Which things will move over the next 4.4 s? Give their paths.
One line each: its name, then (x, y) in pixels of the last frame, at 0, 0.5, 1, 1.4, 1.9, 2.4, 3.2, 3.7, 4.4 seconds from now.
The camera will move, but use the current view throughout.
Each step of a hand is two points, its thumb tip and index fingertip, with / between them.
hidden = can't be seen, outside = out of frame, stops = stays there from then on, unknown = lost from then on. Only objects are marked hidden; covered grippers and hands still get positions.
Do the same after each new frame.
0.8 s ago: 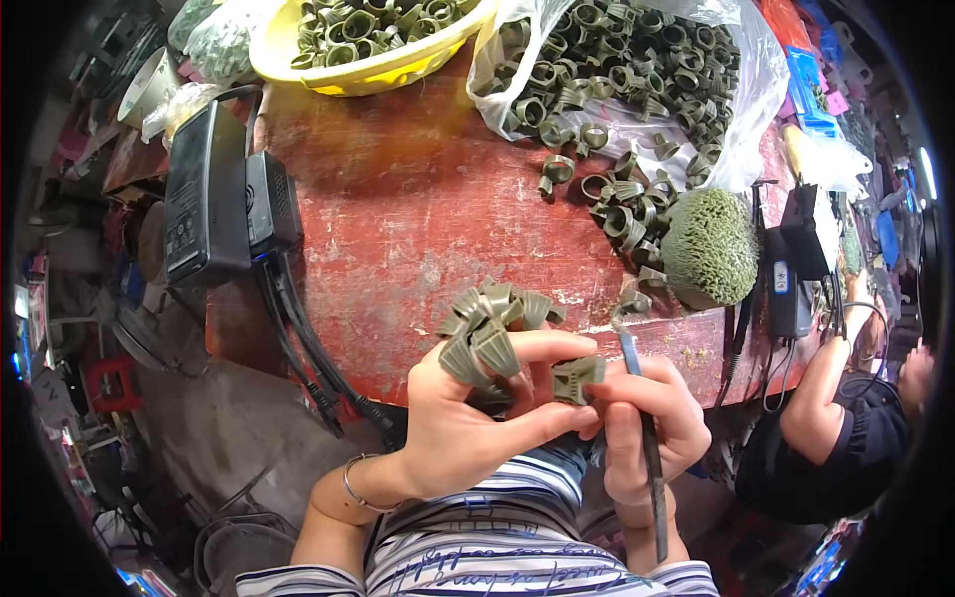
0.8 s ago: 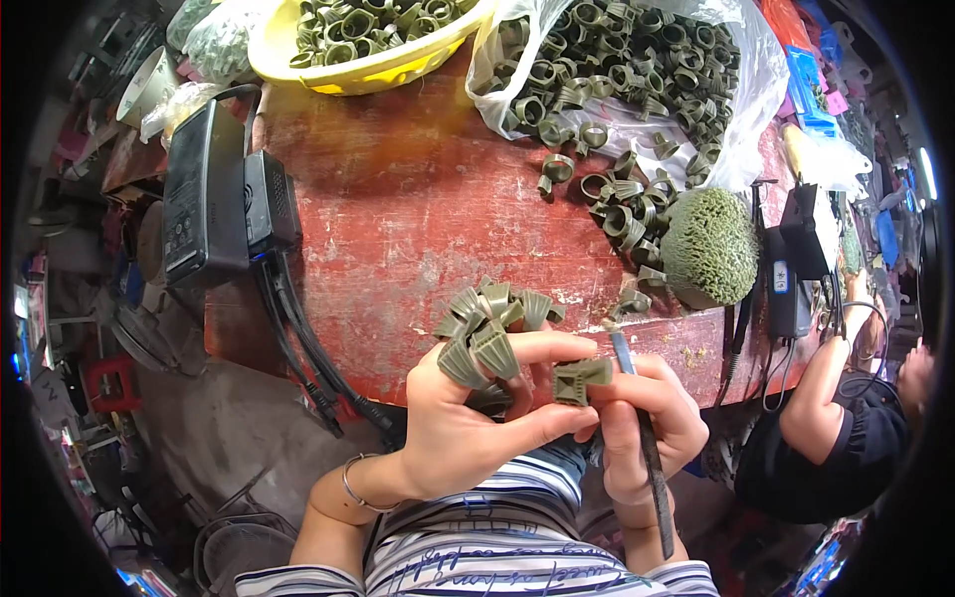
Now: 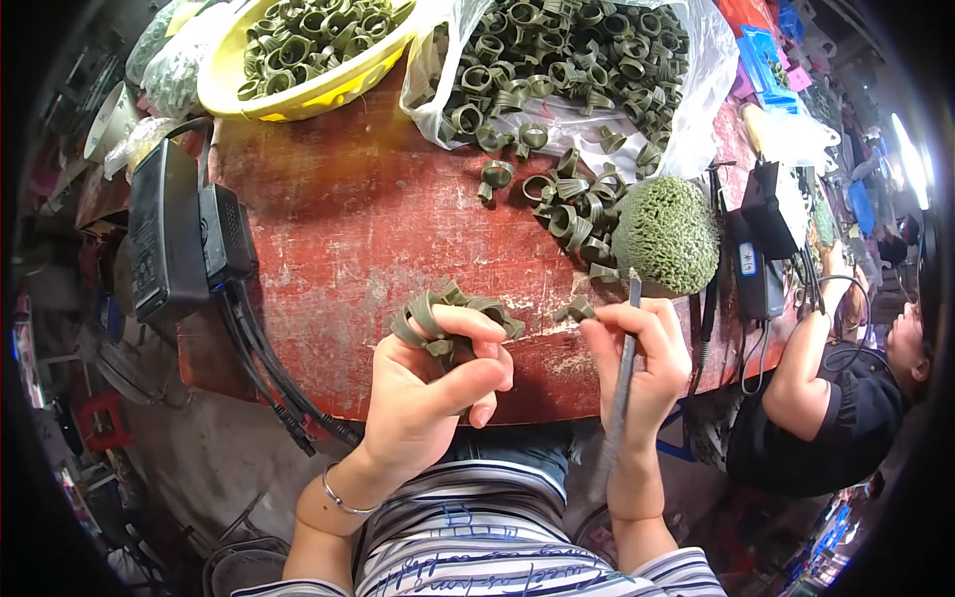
thin dark metal scraping tool: (619, 388) (645, 427) (670, 442) (663, 440) (677, 451) (611, 446) (603, 440) (600, 337) (700, 444)
bunch of olive-green rings: (451, 324) (470, 349) (468, 353) (474, 358) (484, 369) (470, 362) (452, 371) (458, 334) (480, 354)
olive-green ring: (576, 310) (537, 380) (528, 392) (536, 400) (552, 411) (536, 400) (537, 388) hidden hidden
olive-green ring: (603, 276) (603, 276) (603, 276) (603, 276) (603, 276) (603, 276) (603, 276) (597, 272) (519, 394)
left hand: (492, 373)/(492, 316) (535, 414)/(534, 346) (519, 419)/(530, 350) (536, 433)/(542, 361) (547, 445)/(561, 378) (555, 438)/(547, 369) (547, 422)/(527, 343) (482, 377)/(471, 275) (535, 434)/(541, 358)
right hand: (590, 325)/(608, 310) (596, 389)/(590, 368) (610, 433)/(582, 408) (610, 437)/(583, 408) (664, 445)/(621, 415) (560, 425)/(565, 399) (554, 401)/(556, 382) (612, 291)/(616, 264) (629, 428)/(618, 378)

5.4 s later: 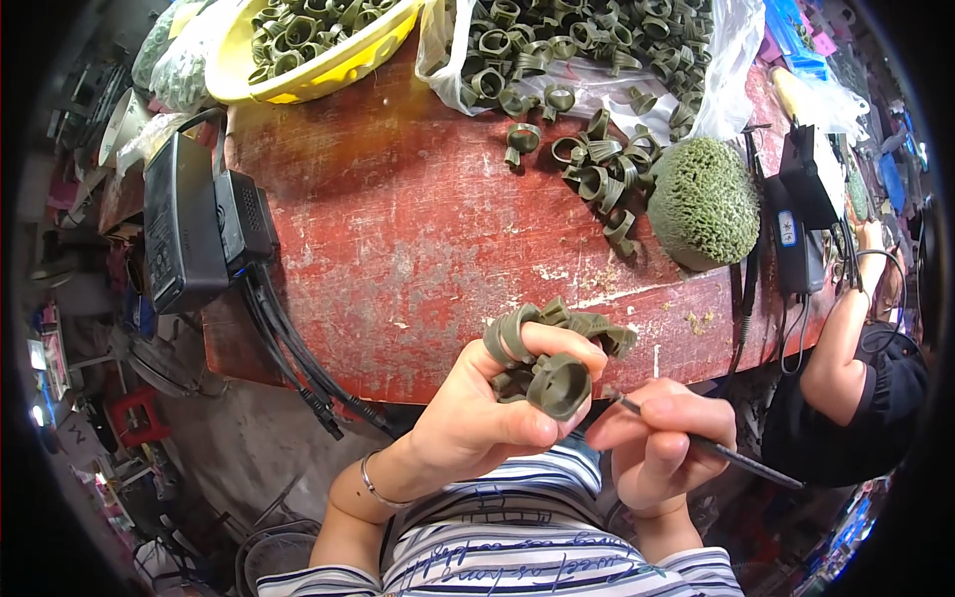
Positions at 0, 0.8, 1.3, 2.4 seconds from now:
thin dark metal scraping tool: (707, 445) (709, 460) (702, 464) (663, 436)
bunch of olive-green rings: (543, 340) (555, 367) (550, 368) (523, 340)
olive-green ring: (560, 387) (589, 417) (581, 419) (582, 400)
left hand: (551, 444)/(591, 346) (576, 460)/(610, 396) (575, 461)/(612, 403) (599, 437)/(589, 379)
right hand: (641, 441)/(641, 403) (647, 498)/(613, 432) (660, 487)/(643, 422) (604, 413)/(599, 382)

